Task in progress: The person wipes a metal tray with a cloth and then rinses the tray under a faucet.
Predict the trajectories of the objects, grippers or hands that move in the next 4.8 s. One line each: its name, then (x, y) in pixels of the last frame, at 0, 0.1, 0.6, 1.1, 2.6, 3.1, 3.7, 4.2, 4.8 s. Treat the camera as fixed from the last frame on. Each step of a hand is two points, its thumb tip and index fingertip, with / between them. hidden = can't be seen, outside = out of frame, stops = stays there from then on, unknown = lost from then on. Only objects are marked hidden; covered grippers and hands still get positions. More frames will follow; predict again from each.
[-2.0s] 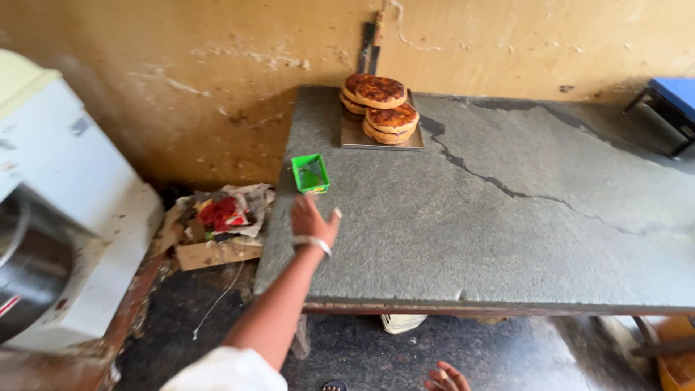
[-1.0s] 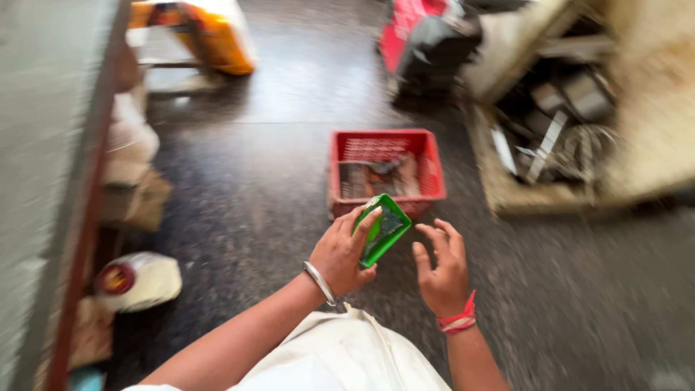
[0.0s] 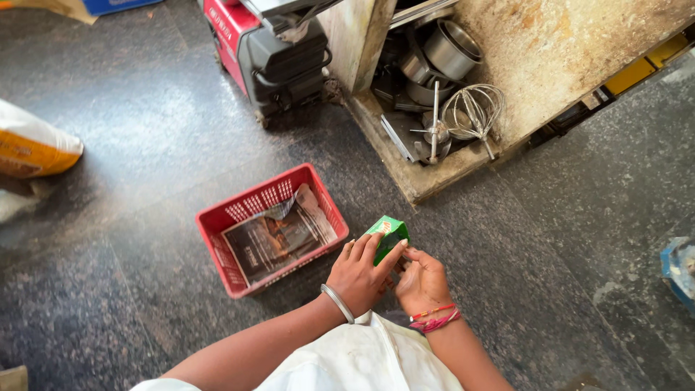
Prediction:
green plastic soap tub: (389, 236) (398, 213) (477, 79) (434, 32) outside stops
small blue soap sliver: hidden hidden hidden (440, 19) outside stops
left hand: (384, 284)/(403, 241) (394, 262)/(410, 221) (450, 145)/(429, 89) (431, 64)/(403, 39) outside outside outside stops
right hand: (411, 250)/(396, 236) (423, 238)/(404, 221) (486, 142)/(467, 133) (428, 88)/(423, 74) outside outside outside outside outside

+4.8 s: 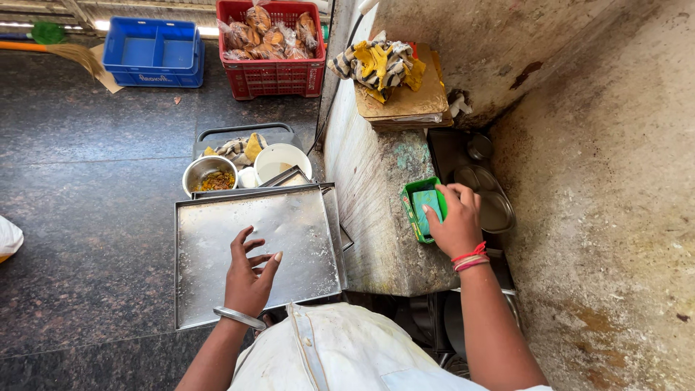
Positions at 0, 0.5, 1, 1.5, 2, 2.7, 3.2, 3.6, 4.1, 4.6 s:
green soap bar: (427, 210) (425, 209) (432, 222) (424, 216) (443, 206) (426, 207) (441, 205) (479, 203) (493, 189) (476, 183)
left hand: (279, 256)/(249, 228) (281, 255)/(252, 227) (280, 258)/(252, 230) (287, 258)/(259, 229) (282, 256)/(256, 228) (283, 257)/(257, 228) (295, 255)/(277, 228) (411, 196)/(413, 191) (411, 188)/(410, 185) (410, 188)/(410, 184)
right hand: (427, 208)/(438, 188) (422, 221)/(444, 206) (434, 223)/(451, 203) (435, 237)/(421, 191) (452, 209)/(456, 193) (431, 194)/(421, 183) (448, 210)/(440, 197) (477, 213)/(483, 197) (469, 211)/(469, 196) (457, 204)/(454, 189)

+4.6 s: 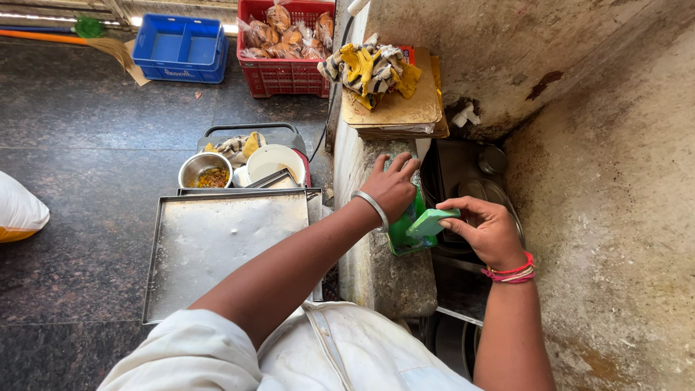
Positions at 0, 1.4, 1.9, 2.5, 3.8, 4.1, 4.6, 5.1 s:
green soap bar: (431, 223) (403, 224) (391, 214) (389, 234) stops
small blue soap sliver: hidden (367, 198) (373, 195) (375, 193) (400, 216) (417, 206) (440, 158) hidden
left hand: (400, 200)/(400, 196) (363, 208)/(356, 202) (373, 201)/(367, 195) (375, 200)/(370, 194) (391, 223)/(388, 214) (383, 230)/(377, 213) (348, 231)/(342, 217) (345, 224)/(340, 210)
right hand: (442, 225)/(440, 208) (409, 215)/(400, 194) (395, 215)/(394, 191) (396, 201)/(386, 184) (400, 221)/(397, 202) (427, 204)/(416, 196) (456, 158)/(446, 148) (446, 196)/(442, 188)

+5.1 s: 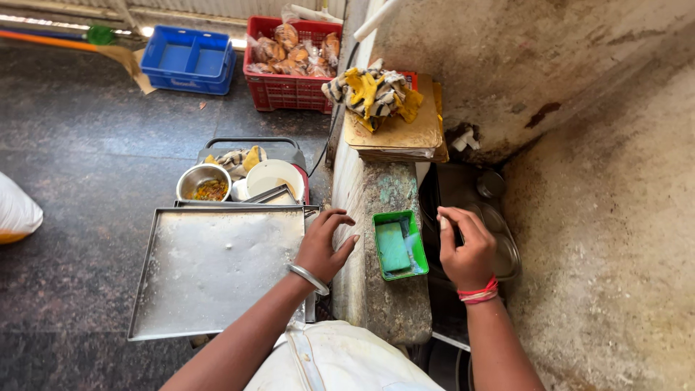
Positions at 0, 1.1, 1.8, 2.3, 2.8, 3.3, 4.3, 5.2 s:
red mesh scrubber: hidden hidden hidden (147, 190) (147, 190) (192, 197) (103, 304) (451, 233)
left hand: (353, 238)/(349, 224) (241, 267)/(232, 255) (106, 263)/(96, 251) (74, 248)/(69, 237) (194, 237)/(195, 225) (234, 229)/(239, 215) (184, 320)/(187, 304) (343, 263)/(344, 240)
right hand: (454, 216)/(450, 207) (313, 266)/(308, 268) (178, 251)/(182, 238) (123, 264)/(129, 246) (126, 276)/(136, 261) (168, 290)/(181, 276) (248, 278)/(242, 263) (469, 240)/(483, 222)

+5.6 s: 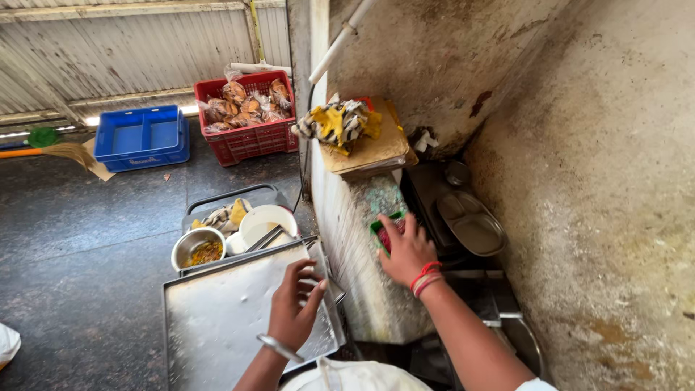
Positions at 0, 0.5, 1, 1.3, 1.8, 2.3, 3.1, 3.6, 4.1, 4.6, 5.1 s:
green plastic soap tub: (391, 231) (469, 186) (470, 153) (472, 146) (468, 148) (468, 147) (468, 146) (476, 143) (484, 141) (482, 148) (479, 200)
red mesh scrubber: (390, 231) (480, 173) hidden hidden hidden hidden hidden hidden (489, 136) hidden hidden
left hand: (324, 283)/(314, 264) (444, 217)/(440, 207) (438, 162)/(430, 165) (428, 162)/(420, 165) (421, 165)/(411, 167) (444, 171)/(429, 171) (452, 225)/(446, 220) (436, 234)/(426, 217) (426, 227)/(414, 218) (419, 234)/(412, 223) (425, 222)/(418, 213)
right hand: (381, 255)/(382, 218) (459, 195)/(471, 169) (464, 170)/(463, 147) (464, 161)/(462, 139) (464, 168)/(461, 144) (459, 167)/(461, 150) (465, 161)/(466, 145) (463, 159)/(479, 139) (471, 150)/(484, 138) (469, 159)/(491, 147) (493, 189)/(481, 188)

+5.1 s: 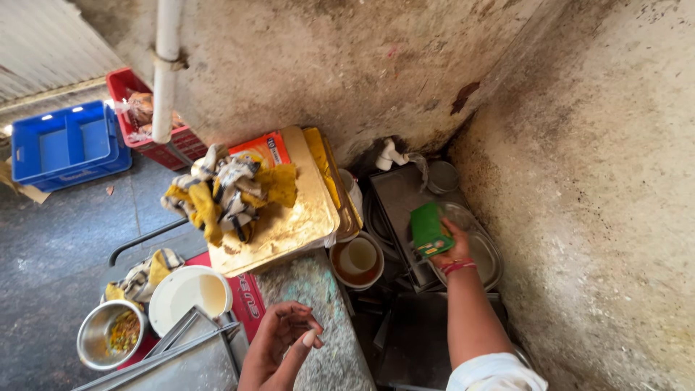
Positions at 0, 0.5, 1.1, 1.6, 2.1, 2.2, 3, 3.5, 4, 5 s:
green plastic soap tub: (430, 229) (485, 186) (446, 300) (305, 285) (297, 295) stops
rectangular metal tray: (163, 375) (163, 375) (163, 375) (163, 375) (163, 375) (163, 375) (163, 375) outside (202, 385) (491, 259)
left hand: (309, 336)/(305, 317) (299, 377)/(295, 348) outside outside outside outside outside outside outside outside/(258, 345)
right hand: (445, 217)/(433, 214) (518, 184)/(477, 165) (464, 303)/(445, 291) (272, 340)/(298, 284) (335, 368)/(342, 337) (315, 387)/(320, 348) (382, 270)/(379, 261) outside outside outside/(547, 376)

